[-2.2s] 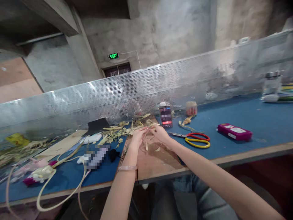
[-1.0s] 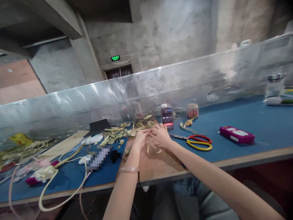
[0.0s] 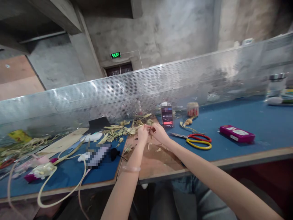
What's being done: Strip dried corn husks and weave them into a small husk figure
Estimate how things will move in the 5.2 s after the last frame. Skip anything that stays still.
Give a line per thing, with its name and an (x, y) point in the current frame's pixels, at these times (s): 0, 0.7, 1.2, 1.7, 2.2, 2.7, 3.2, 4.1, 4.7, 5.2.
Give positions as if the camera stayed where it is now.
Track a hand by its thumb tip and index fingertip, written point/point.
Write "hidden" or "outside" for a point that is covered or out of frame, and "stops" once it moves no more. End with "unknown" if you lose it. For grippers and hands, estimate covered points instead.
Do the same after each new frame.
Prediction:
small woven corn husk figure with loose strips: (149, 130) (151, 129) (153, 129) (151, 126) (150, 128) (150, 128) (152, 127) (153, 128) (156, 130) (154, 131)
left hand: (147, 124)/(151, 127) (151, 125)/(152, 127) (156, 131)/(155, 130) (149, 126)/(151, 126) (151, 129)/(147, 122) (151, 127)/(146, 122) (154, 129)/(153, 131) (154, 128)/(156, 129) (157, 131)/(158, 131) (154, 129)/(156, 131)
right hand: (153, 130)/(152, 132) (156, 126)/(156, 127) (158, 126)/(157, 128) (157, 120)/(154, 119) (153, 132)/(150, 128) (154, 131)/(151, 129) (156, 128)/(154, 128) (156, 125)/(154, 125) (155, 127)/(155, 129) (156, 122)/(156, 126)

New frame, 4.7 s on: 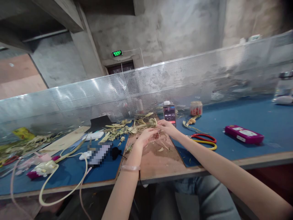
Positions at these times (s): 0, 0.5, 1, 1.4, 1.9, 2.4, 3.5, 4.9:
left hand: (159, 131)/(160, 131) (156, 129)/(158, 131) (153, 126)/(154, 128) (156, 128)/(156, 127) (155, 129)/(156, 127) (156, 129)/(156, 128) (157, 131)/(157, 128) (157, 132)/(157, 131)

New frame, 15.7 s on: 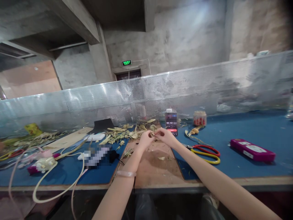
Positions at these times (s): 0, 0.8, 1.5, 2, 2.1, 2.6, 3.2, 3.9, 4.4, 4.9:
left hand: (155, 137)/(156, 136) (157, 140)/(159, 137) (155, 136)/(157, 135) (156, 135)/(158, 134) (154, 132)/(157, 132) (150, 128)/(150, 130) (148, 127)/(149, 129) stops
right hand: (156, 135)/(155, 135) (155, 136)/(156, 134) (156, 133)/(157, 127) (156, 132)/(158, 133) (157, 131)/(159, 133) (154, 132)/(157, 134) (158, 130)/(159, 134) (160, 130)/(160, 133) (160, 130)/(156, 127) (155, 135)/(152, 130)

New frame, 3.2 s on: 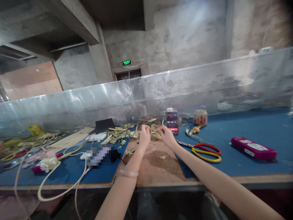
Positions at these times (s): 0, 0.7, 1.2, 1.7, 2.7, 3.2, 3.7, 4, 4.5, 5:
left hand: (148, 127)/(149, 128) (147, 127)/(148, 128) (146, 126)/(146, 127) (147, 126)/(148, 127) (152, 128)/(156, 127) (152, 128)/(154, 131) stops
right hand: (158, 129)/(160, 133) (161, 129)/(160, 132) (160, 129)/(157, 126) (156, 134)/(153, 130) (156, 134)/(154, 129) (157, 134)/(154, 129) (158, 135)/(155, 130) (158, 134)/(155, 130) (160, 129)/(158, 131) (157, 131)/(156, 128)

